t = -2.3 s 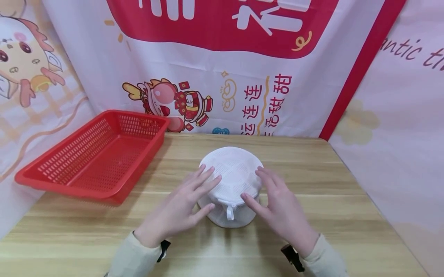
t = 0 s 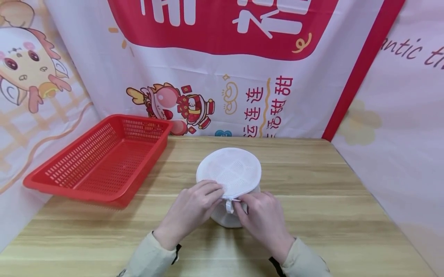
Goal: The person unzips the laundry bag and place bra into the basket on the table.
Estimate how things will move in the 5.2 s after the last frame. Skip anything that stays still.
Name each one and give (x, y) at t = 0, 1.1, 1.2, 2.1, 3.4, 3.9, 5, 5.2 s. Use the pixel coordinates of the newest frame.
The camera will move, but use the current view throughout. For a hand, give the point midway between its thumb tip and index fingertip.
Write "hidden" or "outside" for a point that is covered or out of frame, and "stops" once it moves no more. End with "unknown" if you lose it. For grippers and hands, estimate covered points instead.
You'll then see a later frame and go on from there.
right hand: (233, 202) (234, 204) (234, 204) (234, 207) (227, 207) (227, 208) (230, 210) (230, 211)

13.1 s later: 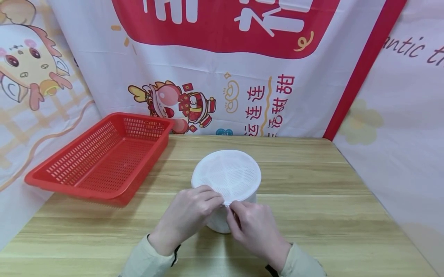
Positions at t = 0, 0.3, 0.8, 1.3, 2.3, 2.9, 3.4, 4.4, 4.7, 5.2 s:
right hand: (228, 215) (225, 216) (229, 215) (229, 217) (234, 215) (237, 211) stops

